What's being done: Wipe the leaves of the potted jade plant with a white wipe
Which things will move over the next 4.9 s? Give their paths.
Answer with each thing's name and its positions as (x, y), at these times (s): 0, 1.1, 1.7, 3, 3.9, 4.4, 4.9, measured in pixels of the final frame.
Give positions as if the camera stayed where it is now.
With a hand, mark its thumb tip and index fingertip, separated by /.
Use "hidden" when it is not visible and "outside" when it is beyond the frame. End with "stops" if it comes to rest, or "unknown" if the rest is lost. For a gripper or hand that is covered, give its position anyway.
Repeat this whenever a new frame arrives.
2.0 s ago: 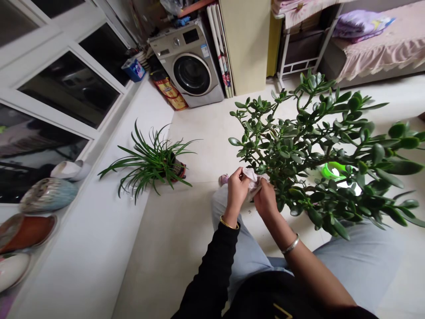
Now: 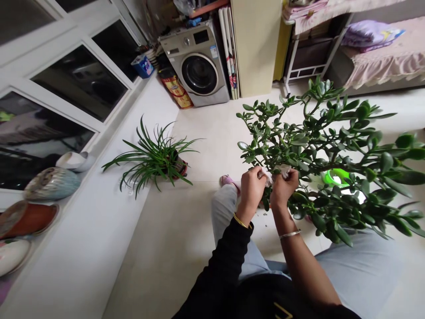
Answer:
white wipe: (276, 174) (277, 175) (278, 180) (276, 172) (274, 174) (253, 197) (258, 176)
left hand: (263, 176)/(264, 180) (261, 176)/(262, 182) (264, 175)/(264, 179) (267, 175)/(272, 175) (258, 175)/(265, 172) (237, 187)/(232, 176) (242, 151)/(246, 158)
right hand: (278, 172)/(282, 172) (287, 170)/(284, 166) (282, 181)/(284, 171) (278, 177)/(276, 168) (277, 178)/(282, 166) (268, 214)/(268, 195) (269, 188)/(271, 167)

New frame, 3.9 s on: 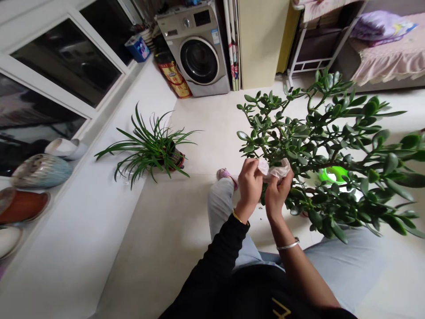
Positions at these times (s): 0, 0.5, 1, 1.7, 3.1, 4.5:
white wipe: (274, 169) (251, 192) (257, 171) (257, 166) (260, 165) (259, 171)
left hand: (257, 170)/(264, 167) (234, 181)/(230, 170) (242, 144)/(246, 152) (247, 145)/(246, 150) (251, 162)/(250, 163) (254, 171)/(248, 170)
right hand: (276, 174)/(282, 162) (265, 210)/(267, 190) (268, 183)/(272, 162) (263, 177)/(263, 159) (277, 155)/(270, 153) (271, 169)/(267, 159)

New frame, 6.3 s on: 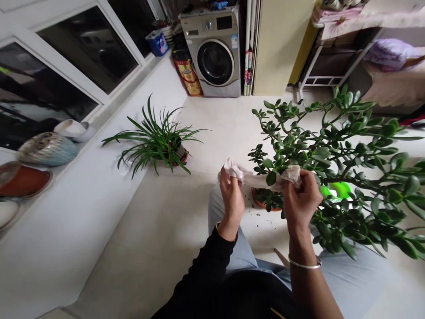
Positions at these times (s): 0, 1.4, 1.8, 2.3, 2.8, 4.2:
white wipe: (260, 179) (283, 172) (281, 166) (284, 169) (270, 172) (315, 181)
left hand: (237, 167)/(236, 161) (268, 164)/(282, 166) (267, 154)/(276, 155) (274, 174)/(288, 176) (250, 164)/(248, 161) (314, 180)/(313, 167)
right hand: (290, 178)/(289, 178) (284, 178)/(284, 175) (286, 178)/(287, 175) (289, 178)/(291, 174) (285, 177)/(292, 170) (325, 192)/(315, 182)

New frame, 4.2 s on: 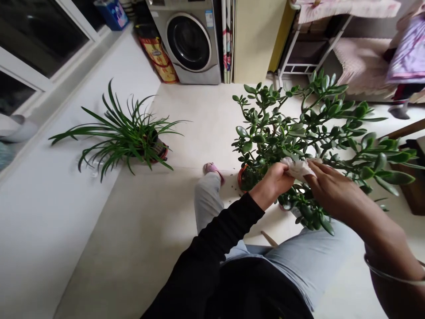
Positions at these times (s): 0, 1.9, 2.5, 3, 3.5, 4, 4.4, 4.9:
white wipe: (297, 167) (288, 163) (305, 171) (286, 156) (283, 157) (282, 156) (280, 157) (282, 159)
right hand: (306, 177)/(297, 168) (293, 172)/(282, 157) (321, 169)/(303, 163) (287, 163)/(282, 145) (284, 164)/(278, 148) (283, 164)/(277, 152) (282, 163)/(278, 148) (284, 170)/(276, 154)

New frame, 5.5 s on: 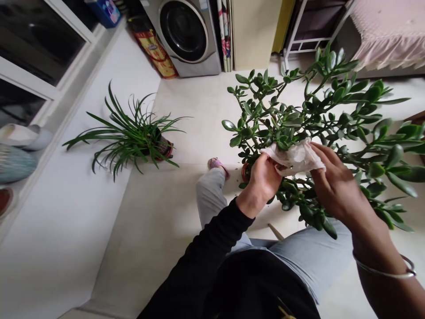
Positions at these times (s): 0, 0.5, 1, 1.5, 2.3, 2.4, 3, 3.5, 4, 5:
white wipe: (296, 158) (279, 153) (278, 151) (280, 154) (275, 166) (275, 166) (275, 169) (279, 167) (283, 169) (299, 176)
left hand: (274, 151)/(282, 147) (272, 150)/(277, 147) (270, 155)/(272, 152) (264, 151)/(265, 152) (267, 133)/(265, 140) (268, 133)/(266, 139) (263, 136)/(265, 143) (273, 145)/(269, 145) (265, 146)/(268, 147) (271, 170)/(273, 168)
right hand: (310, 165)/(297, 144) (288, 147)/(277, 136) (293, 142)/(283, 138) (304, 154)/(295, 148) (292, 175)/(283, 170) (291, 175)/(282, 170) (294, 175)/(283, 170) (297, 173)/(286, 167) (306, 174)/(295, 167) (326, 170)/(316, 160)

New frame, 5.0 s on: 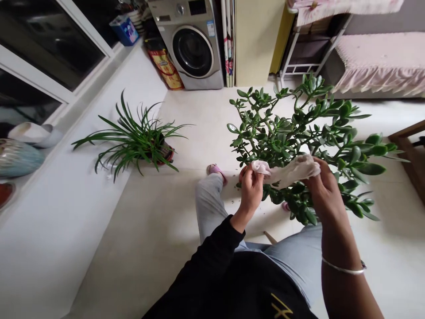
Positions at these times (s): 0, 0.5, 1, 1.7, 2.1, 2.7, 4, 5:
white wipe: (287, 172) (297, 156) (293, 148) (289, 153) (287, 158) (289, 153) (287, 154) (285, 159)
left hand: (264, 167)/(266, 166) (287, 161)/(285, 155) unknown
right hand: (307, 165)/(301, 160) (303, 152)/(304, 136) (289, 139)/(290, 136) (287, 144)/(286, 144) (287, 146)/(286, 150) (293, 146)/(289, 144) (285, 152)/(288, 144) (283, 149)/(279, 147)

